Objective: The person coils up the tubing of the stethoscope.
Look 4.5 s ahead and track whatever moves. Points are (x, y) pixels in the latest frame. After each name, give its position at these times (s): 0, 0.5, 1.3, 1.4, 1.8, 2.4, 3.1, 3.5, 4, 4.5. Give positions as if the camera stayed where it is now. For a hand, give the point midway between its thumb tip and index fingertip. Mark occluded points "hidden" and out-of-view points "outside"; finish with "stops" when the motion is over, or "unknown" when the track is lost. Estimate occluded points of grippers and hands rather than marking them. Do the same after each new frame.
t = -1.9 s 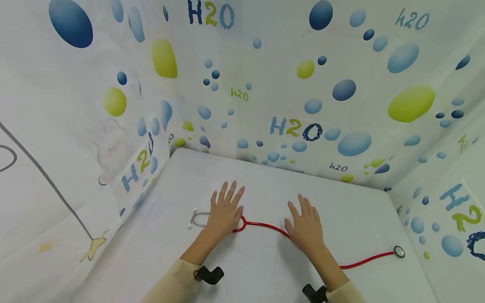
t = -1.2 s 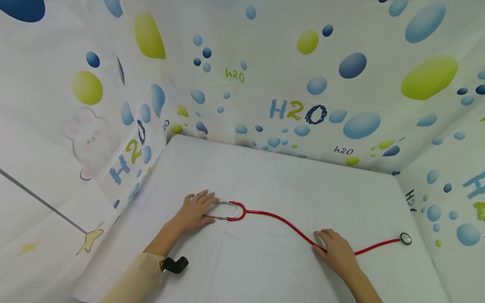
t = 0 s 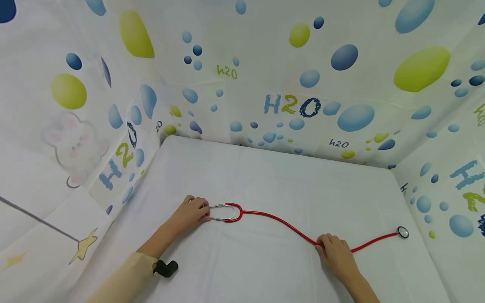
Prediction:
red stethoscope: (286, 223) (286, 223) (285, 224) (284, 224) (282, 225) (279, 220) (265, 218) (255, 219) (246, 222) (244, 227)
left hand: (203, 217) (207, 213) (205, 212) (205, 213) (203, 213) (204, 207) (211, 196) (215, 199) (220, 204) (222, 212)
right hand: (312, 246) (311, 246) (309, 244) (309, 244) (309, 245) (308, 243) (282, 257) (262, 262) (242, 261) (239, 253)

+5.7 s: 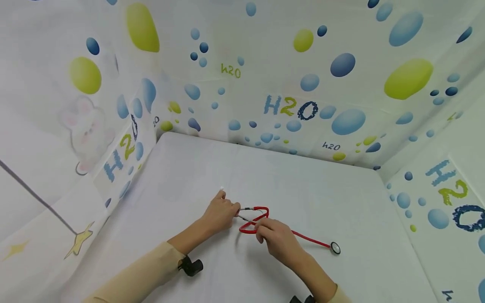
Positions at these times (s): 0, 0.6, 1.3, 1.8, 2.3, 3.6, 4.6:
red stethoscope: (254, 221) (256, 222) (258, 222) (267, 227) (275, 231) (281, 218) (281, 213)
left hand: (229, 214) (230, 216) (234, 221) (243, 224) (251, 227) (254, 214) (255, 209)
right hand: (255, 235) (259, 225) (273, 207) (289, 200) (293, 199) (284, 220) (276, 234)

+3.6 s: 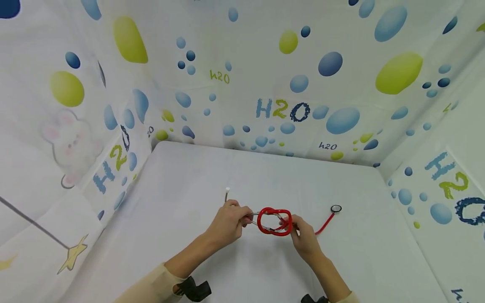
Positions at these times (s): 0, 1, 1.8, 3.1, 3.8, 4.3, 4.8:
red stethoscope: (274, 221) (275, 216) (286, 204) (281, 199) (274, 197) (270, 195) (268, 197)
left hand: (247, 218) (247, 214) (260, 202) (257, 197) (251, 195) (247, 195) (245, 197)
right hand: (279, 223) (272, 239) (280, 231) (273, 241) (274, 241) (273, 241) (270, 242)

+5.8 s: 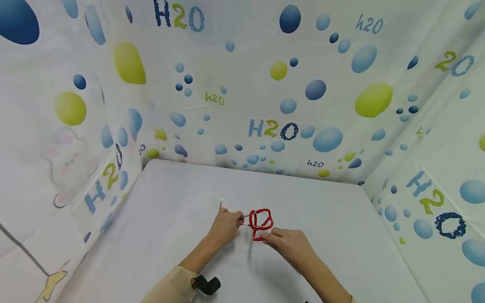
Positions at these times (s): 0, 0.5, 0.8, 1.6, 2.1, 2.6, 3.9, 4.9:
red stethoscope: (258, 221) (257, 228) (261, 233) (267, 239) (269, 244) (270, 245) (270, 257) (266, 244)
left hand: (236, 222) (239, 228) (241, 232) (245, 237) (249, 241) (249, 242) (253, 252) (248, 239)
right hand: (257, 242) (256, 232) (257, 230) (258, 220) (262, 217) (264, 217) (256, 223) (255, 232)

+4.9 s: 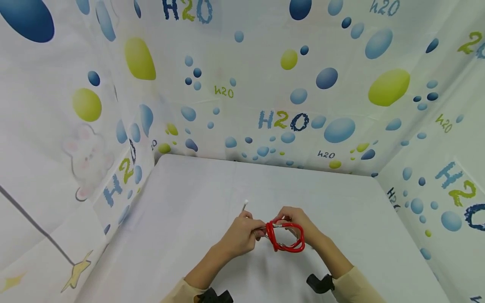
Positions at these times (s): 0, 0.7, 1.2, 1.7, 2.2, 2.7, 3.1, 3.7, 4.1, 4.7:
red stethoscope: (279, 236) (271, 228) (270, 221) (264, 213) (262, 210) (267, 214) (267, 217) (270, 229) (269, 226) (272, 231)
left hand: (261, 231) (253, 226) (251, 221) (244, 217) (243, 216) (245, 217) (245, 220) (255, 227) (255, 229) (257, 234)
right hand: (268, 224) (269, 232) (268, 241) (267, 243) (269, 244) (267, 255) (264, 254) (267, 243) (270, 237) (270, 231)

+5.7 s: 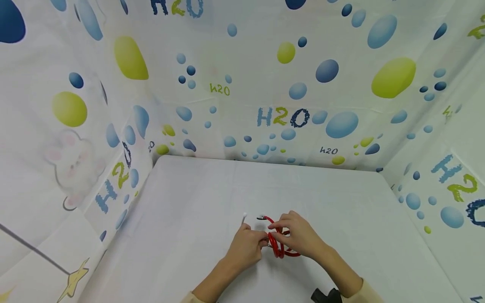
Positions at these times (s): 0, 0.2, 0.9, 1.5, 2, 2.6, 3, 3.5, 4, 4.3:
red stethoscope: (277, 242) (277, 244) (278, 245) (276, 239) (270, 230) (270, 231) (272, 235) (269, 232) (270, 230) (268, 225)
left hand: (261, 242) (262, 242) (262, 241) (258, 239) (252, 229) (249, 231) (252, 236) (247, 231) stops
right hand: (265, 233) (265, 236) (267, 230) (273, 221) (270, 233) (268, 236) (278, 229) (292, 214) (282, 216) (276, 214)

